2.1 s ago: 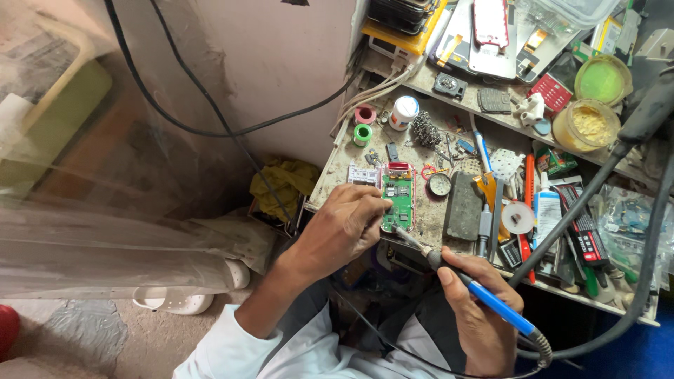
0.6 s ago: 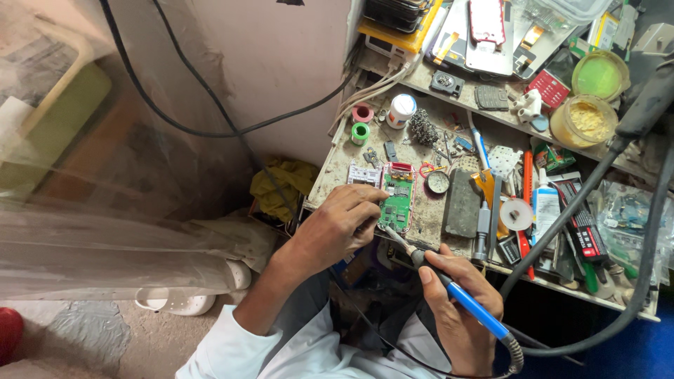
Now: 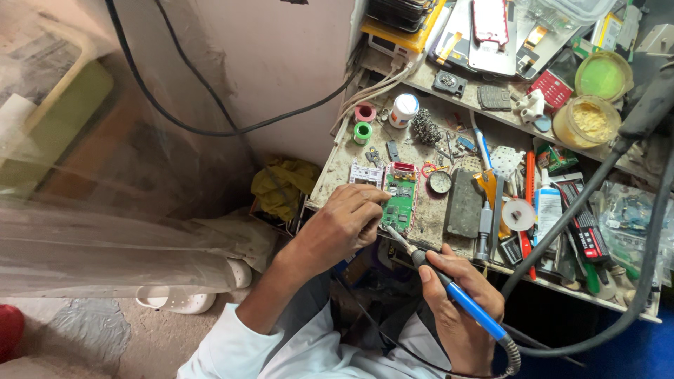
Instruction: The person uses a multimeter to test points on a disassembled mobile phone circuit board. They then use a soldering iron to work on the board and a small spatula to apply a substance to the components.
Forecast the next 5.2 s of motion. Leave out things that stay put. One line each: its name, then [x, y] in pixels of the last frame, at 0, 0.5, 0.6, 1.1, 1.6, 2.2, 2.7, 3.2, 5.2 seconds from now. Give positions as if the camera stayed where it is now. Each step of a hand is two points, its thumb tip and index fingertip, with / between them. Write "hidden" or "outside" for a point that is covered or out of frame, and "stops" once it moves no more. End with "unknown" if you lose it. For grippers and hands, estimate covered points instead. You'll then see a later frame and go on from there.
blue-handled soldering iron: [453, 290] [457, 290] [462, 290] [428, 259] [412, 241] [470, 277] [505, 299] [357, 270] hidden
opened red phone with green circuit board: [399, 200] [397, 199] [397, 199] [414, 197] stops
white phone inner frame: [366, 180] [366, 180] [366, 180] [366, 180] [362, 190] [444, 165] [483, 176] stops
left hand: [374, 224]/[375, 216] [374, 224]/[371, 218] [373, 224]/[370, 218] [369, 228]/[373, 210] [354, 223]/[359, 207] [419, 195]/[449, 185] [450, 223]/[460, 196] [349, 361]/[350, 315] unknown
right hand: [424, 270]/[432, 255] [431, 273]/[437, 256] [440, 274]/[446, 256] [404, 243]/[416, 226] [405, 238]/[398, 216] [448, 253]/[463, 249] [483, 281]/[496, 275] [369, 278]/[369, 246] unknown

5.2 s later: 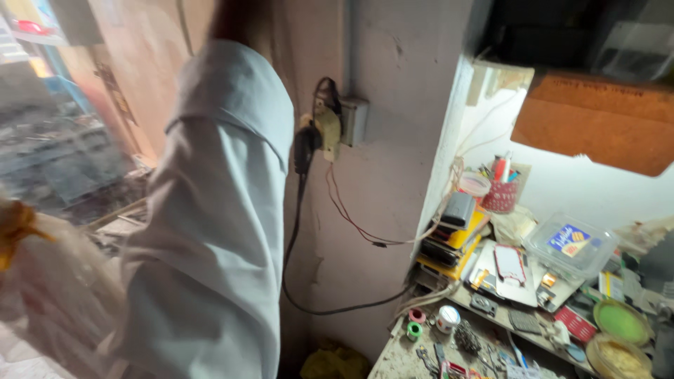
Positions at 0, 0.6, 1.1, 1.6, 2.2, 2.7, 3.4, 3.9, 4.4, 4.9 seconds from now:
opened red phone with green circuit board: [457, 374] [457, 374] [457, 374] [457, 374] outside outside outside outside stops

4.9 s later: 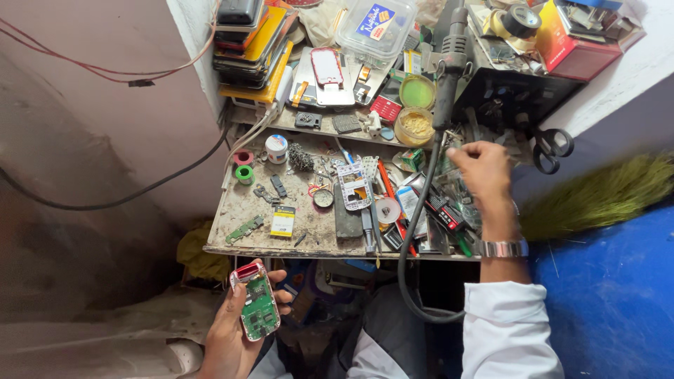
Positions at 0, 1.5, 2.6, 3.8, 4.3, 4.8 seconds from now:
opened red phone with green circuit board: [255, 300] [224, 313] [225, 312] [240, 317] stops
bare green circuit board: hidden [291, 210] [261, 207] [240, 222] stops
black and red glue tube: [440, 207] [440, 207] [440, 207] [455, 205] [476, 203] [450, 211]
left hand: [234, 285]/[262, 265] [216, 298]/[248, 278] [220, 299]/[250, 281] [217, 300]/[240, 278] stops
right hand: [451, 153]/[460, 153] [294, 241]/[311, 204] [256, 232]/[280, 212] [455, 215]/[469, 207] [478, 215]/[499, 209] [451, 223]/[468, 218]

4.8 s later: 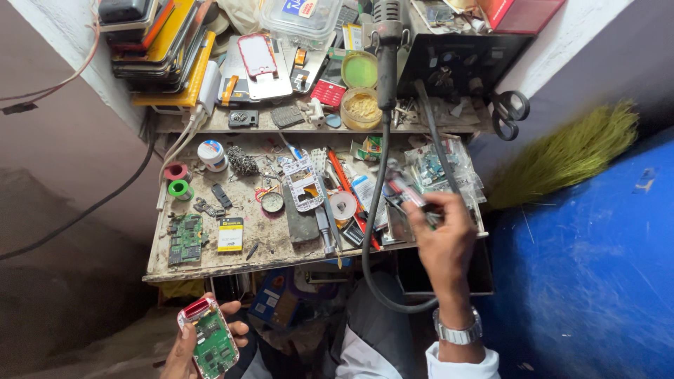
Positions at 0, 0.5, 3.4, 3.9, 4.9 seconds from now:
opened red phone with green circuit board: [210, 337] [210, 335] hidden [189, 336] [191, 345]
black and red glue tube: [409, 193] [390, 188] [390, 188] [390, 188] [403, 174]
right hand: [412, 204]/[430, 196] [441, 198]/[442, 184] outside [464, 173]/[473, 164] [413, 194]/[421, 168]

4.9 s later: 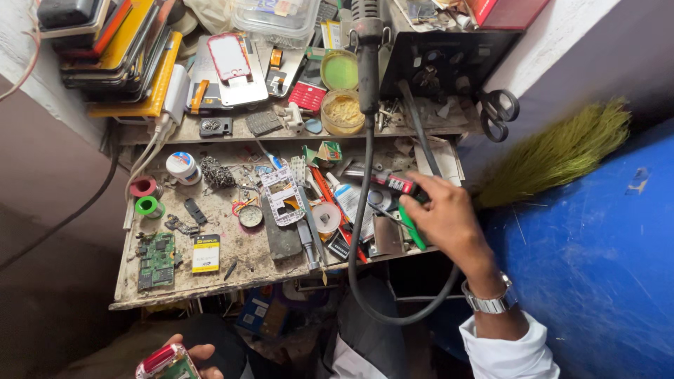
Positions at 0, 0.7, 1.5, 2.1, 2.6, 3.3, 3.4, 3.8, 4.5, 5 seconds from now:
opened red phone with green circuit board: [171, 370] [182, 377] outside outside outside outside outside outside outside outside
black and red glue tube: [390, 181] [401, 169] stops
small blue circuit board: hidden hidden hidden hidden hidden hidden hidden hidden [261, 234] [227, 220]
green-handled cutters: [409, 223] [413, 203] [425, 207] stops
white and blue glue tube: [351, 203] [351, 203] [351, 203] [351, 203] [349, 185] [359, 182] [360, 181] [364, 188] stops
left hand: [143, 362]/[180, 322] [149, 370]/[186, 324] [151, 375]/[186, 331] [155, 376]/[189, 332] [155, 375]/[188, 331] outside/[186, 337] outside/[184, 340] outside/[190, 337] outside/[186, 337] outside/[177, 338]
right hand: [402, 200]/[409, 171] [389, 245]/[394, 216] [366, 237]/[375, 207] [343, 228]/[341, 198] [345, 212]/[352, 192] [335, 240]/[347, 217] [335, 236]/[349, 218] [355, 209]/[355, 200] [269, 214]/[266, 198] [257, 222]/[256, 211]

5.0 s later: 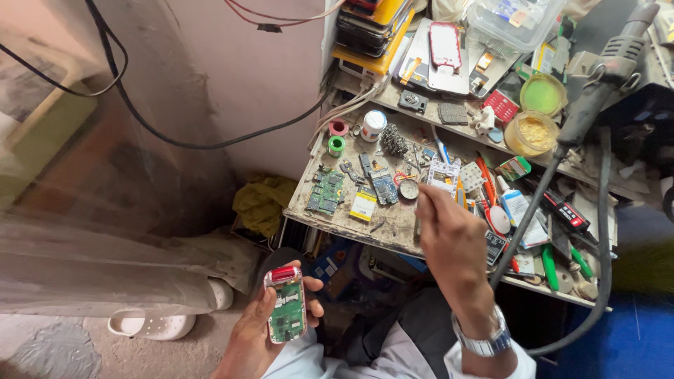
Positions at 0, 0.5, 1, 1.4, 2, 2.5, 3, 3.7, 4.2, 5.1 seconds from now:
opened red phone with green circuit board: [286, 304] [324, 291] [332, 312] [334, 321] [337, 330] [339, 334] [332, 338] [334, 340] [337, 365] [336, 378]
metal tweezers: [464, 232] [464, 232] [464, 232] [464, 232] [464, 232] [464, 232] [464, 212] [418, 326] [421, 344] [427, 364]
left hand: [265, 288]/[297, 264] [297, 265]/[343, 261] [307, 284]/[353, 281] [312, 293]/[345, 290] [324, 301]/[354, 302] [323, 302]/[358, 307] [308, 302]/[357, 316] [310, 305]/[357, 320] [313, 327]/[361, 340] [313, 337]/[368, 361]
right hand: [417, 202]/[418, 192] [375, 326]/[369, 318] [367, 326]/[368, 313] [348, 315]/[351, 301] [355, 321]/[358, 309] [372, 316]/[379, 308] [461, 230]/[472, 223] [394, 323]/[391, 310] [396, 337]/[392, 323] [416, 347]/[407, 341]

